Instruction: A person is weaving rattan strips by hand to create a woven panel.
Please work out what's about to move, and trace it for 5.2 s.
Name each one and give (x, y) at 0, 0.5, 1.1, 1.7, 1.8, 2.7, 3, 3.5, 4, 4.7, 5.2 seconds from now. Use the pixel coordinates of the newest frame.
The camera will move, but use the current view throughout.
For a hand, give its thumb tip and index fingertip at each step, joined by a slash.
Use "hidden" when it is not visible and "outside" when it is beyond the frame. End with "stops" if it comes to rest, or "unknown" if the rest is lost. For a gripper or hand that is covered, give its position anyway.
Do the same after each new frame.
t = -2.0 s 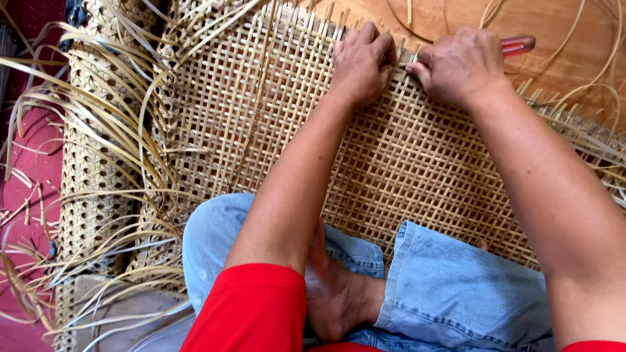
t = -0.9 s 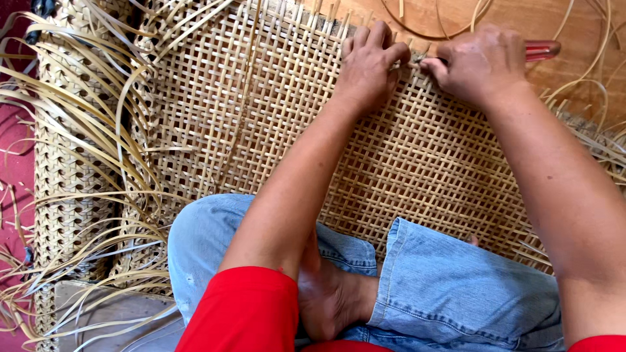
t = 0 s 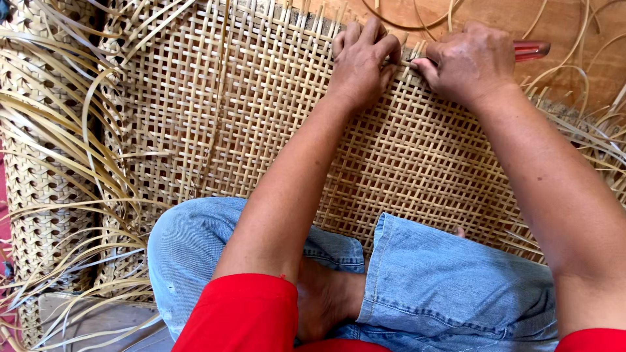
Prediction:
red-handled weaving tool: (489, 55) (482, 57) (504, 68) (520, 80) (509, 92) (481, 113) (467, 116) (469, 136) hidden hidden hidden
left hand: (396, 67)/(396, 59) (395, 68)/(395, 60) (416, 69)/(416, 63) (427, 66)/(417, 66) (431, 70)/(425, 66) (433, 65)/(424, 66) (426, 74)/(424, 66) (364, 133)/(373, 86) (151, 192)/(138, 161) (142, 312)/(100, 297) (149, 305)/(113, 287)
right hand: (415, 63)/(436, 60) (412, 62)/(435, 66) (433, 68)/(454, 65) (453, 77)/(478, 72) (461, 88)/(470, 81) (455, 83)/(458, 83) (442, 95)/(444, 90) (437, 125)/(442, 88) (284, 223)/(280, 229) (309, 224)/(308, 230) (302, 225)/(294, 229)

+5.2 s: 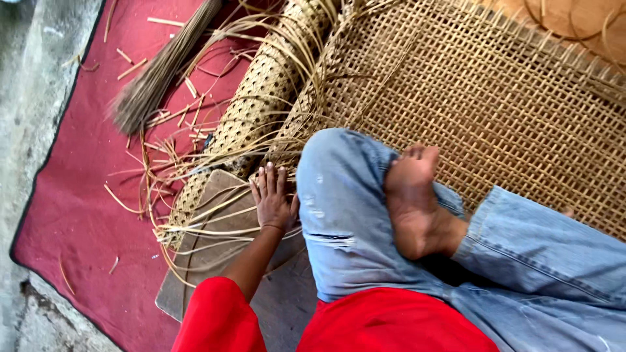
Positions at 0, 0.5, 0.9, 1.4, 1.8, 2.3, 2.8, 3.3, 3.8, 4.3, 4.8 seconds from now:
red-handled weaving tool: hidden hidden hidden hidden (417, 36) outside (518, 134) (401, 21) outside outside outside
long tan rattan strip: (394, 68) (394, 68) (394, 68) (394, 68) (427, 12) (360, 3) (274, 34) (255, 52) hidden hidden hidden
pale rattan weaving strip: hidden hidden hidden hidden hidden hidden hidden hidden (348, 2) outside outside
left hand: (299, 194)/(283, 169) (277, 193)/(274, 172) (265, 178)/(267, 161) (401, 72)/(398, 53) (370, 21)/outside outside (268, 22)/(281, 24) (259, 28)/(227, 15) (365, 15)/(369, 19) (348, 7)/(354, 12) outside
right hand: (450, 155)/(445, 154) (436, 119)/(427, 122) (445, 121)/(435, 129) (476, 113)/(468, 126) (404, 14)/(401, 22) outside (486, 124)/(490, 127) (384, 27)/(386, 20) outside outside outside

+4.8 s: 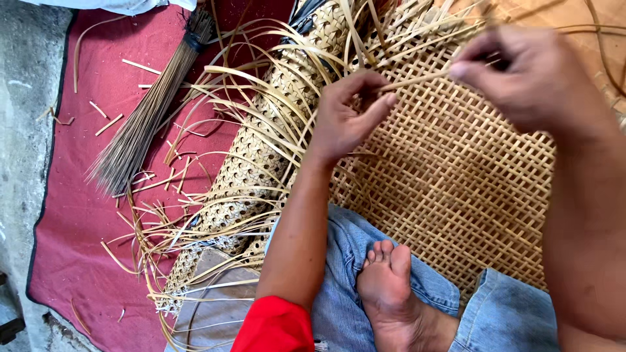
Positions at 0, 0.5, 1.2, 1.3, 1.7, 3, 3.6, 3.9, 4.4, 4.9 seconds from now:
red-handled weaving tool: (501, 54) (415, 86) (402, 105) (402, 108) (444, 82) (432, 47) (432, 40) (436, 51) (425, 69) (428, 64)
pale rattan weaving strip: (416, 80) (353, 85) (337, 97) (337, 99) (339, 101) (340, 103) (342, 103) (339, 106) (342, 103) (373, 73)
left hand: (400, 100)/(399, 96) (375, 104)/(373, 110) (363, 100)/(362, 107) (362, 99)/(360, 105) (358, 96)/(359, 104) (365, 93)/(361, 103) (365, 95)/(365, 101) (357, 99)/(358, 103) (358, 92)/(356, 93) (357, 99)/(354, 90)
right hand: (445, 71)/(450, 73) (392, 100)/(401, 100) (381, 102)/(384, 107) (384, 108)/(388, 112) (402, 83)/(403, 87) (385, 74)/(392, 63) (383, 64)/(390, 59) (384, 72)/(393, 59) (387, 72)/(403, 61) (405, 60)/(412, 68)

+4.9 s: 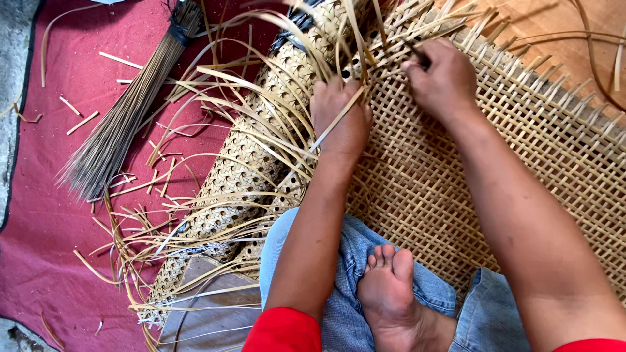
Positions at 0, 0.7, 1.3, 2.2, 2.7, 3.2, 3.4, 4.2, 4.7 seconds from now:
red-handled weaving tool: (432, 68) (589, 76) (601, 125) (426, 108) (449, 105) (454, 26) (470, 47) (470, 37) (475, 55)
pale rattan weaving strip: (377, 76) (471, 59) (461, 91) (388, 92) (377, 88) (379, 72) (392, 61) (397, 57) (398, 57)
left hand: (360, 102)/(357, 93) (369, 88)/(358, 77) (423, 149)/(396, 135) (389, 102)/(382, 103) (387, 95)/(382, 105) (380, 89)/(379, 103) (384, 87)/(381, 98) (384, 89)/(382, 102) (385, 83)/(382, 85)
right hand: (408, 63)/(416, 71) (579, 35)/(587, 45) (557, 91)/(566, 100) (402, 92)/(397, 84) (404, 93)/(414, 77) (400, 66)/(422, 65) (405, 66)/(422, 60) (403, 67)/(422, 60) (414, 62)/(427, 55)

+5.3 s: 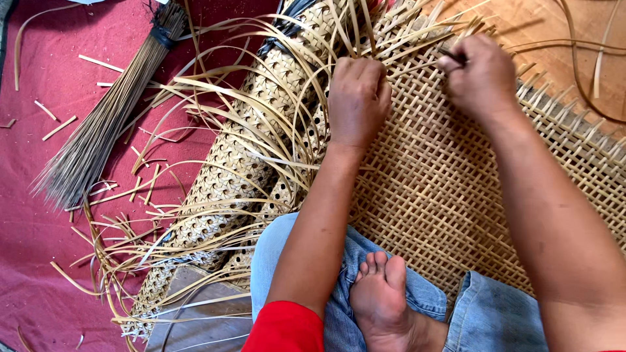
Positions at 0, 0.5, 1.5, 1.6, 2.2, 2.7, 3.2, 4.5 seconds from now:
red-handled weaving tool: (474, 70) (610, 47) (448, 75) (447, 80) (441, 100) (442, 106) (438, 71) (463, 64)
pale rattan weaving strip: (416, 68) (486, 49) (385, 62) (386, 60) (398, 82) (399, 94) (396, 83) (420, 77)
left hand: (386, 74)/(384, 72) (428, 92)/(429, 51) (373, 62)/(372, 75) (371, 51)/(372, 64) (394, 95)/(388, 99) (396, 99)/(390, 105) (396, 91)/(388, 96) (414, 88)/(410, 87)
right hand: (444, 59)/(451, 65) (566, 23)/(575, 29) (416, 75)/(418, 72) (416, 80)/(417, 76) (414, 90)/(407, 77) (415, 95)/(406, 83) (420, 84)/(414, 70) (429, 70)/(434, 71)

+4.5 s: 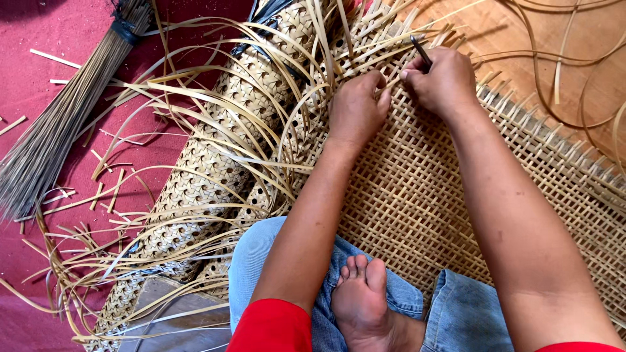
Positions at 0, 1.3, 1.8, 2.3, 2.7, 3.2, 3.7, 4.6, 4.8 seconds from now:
red-handled weaving tool: (434, 70) (493, 55) (452, 70) (478, 63) (532, 54) (509, 46) (499, 41) (510, 64) (475, 70)
pale rattan weaving strip: (394, 82) (402, 71) (410, 71) (429, 62) (464, 60) (427, 59) (430, 58) (431, 52) (433, 65)
left hand: (389, 92)/(385, 92) (389, 87)/(393, 88) (396, 78)/(392, 78) (405, 79)/(395, 73) (448, 77)/(444, 52) (412, 83)/(406, 95) (416, 83)/(409, 96) (415, 81)/(414, 75) (423, 71)/(422, 65)
right hand: (403, 76)/(407, 76) (430, 61)/(441, 58) (411, 73)/(420, 62) (452, 48)/(458, 60) (479, 41)/(495, 46) (440, 54)/(469, 51) (435, 57)/(455, 60) (444, 60)/(465, 62) (438, 72)/(440, 55)

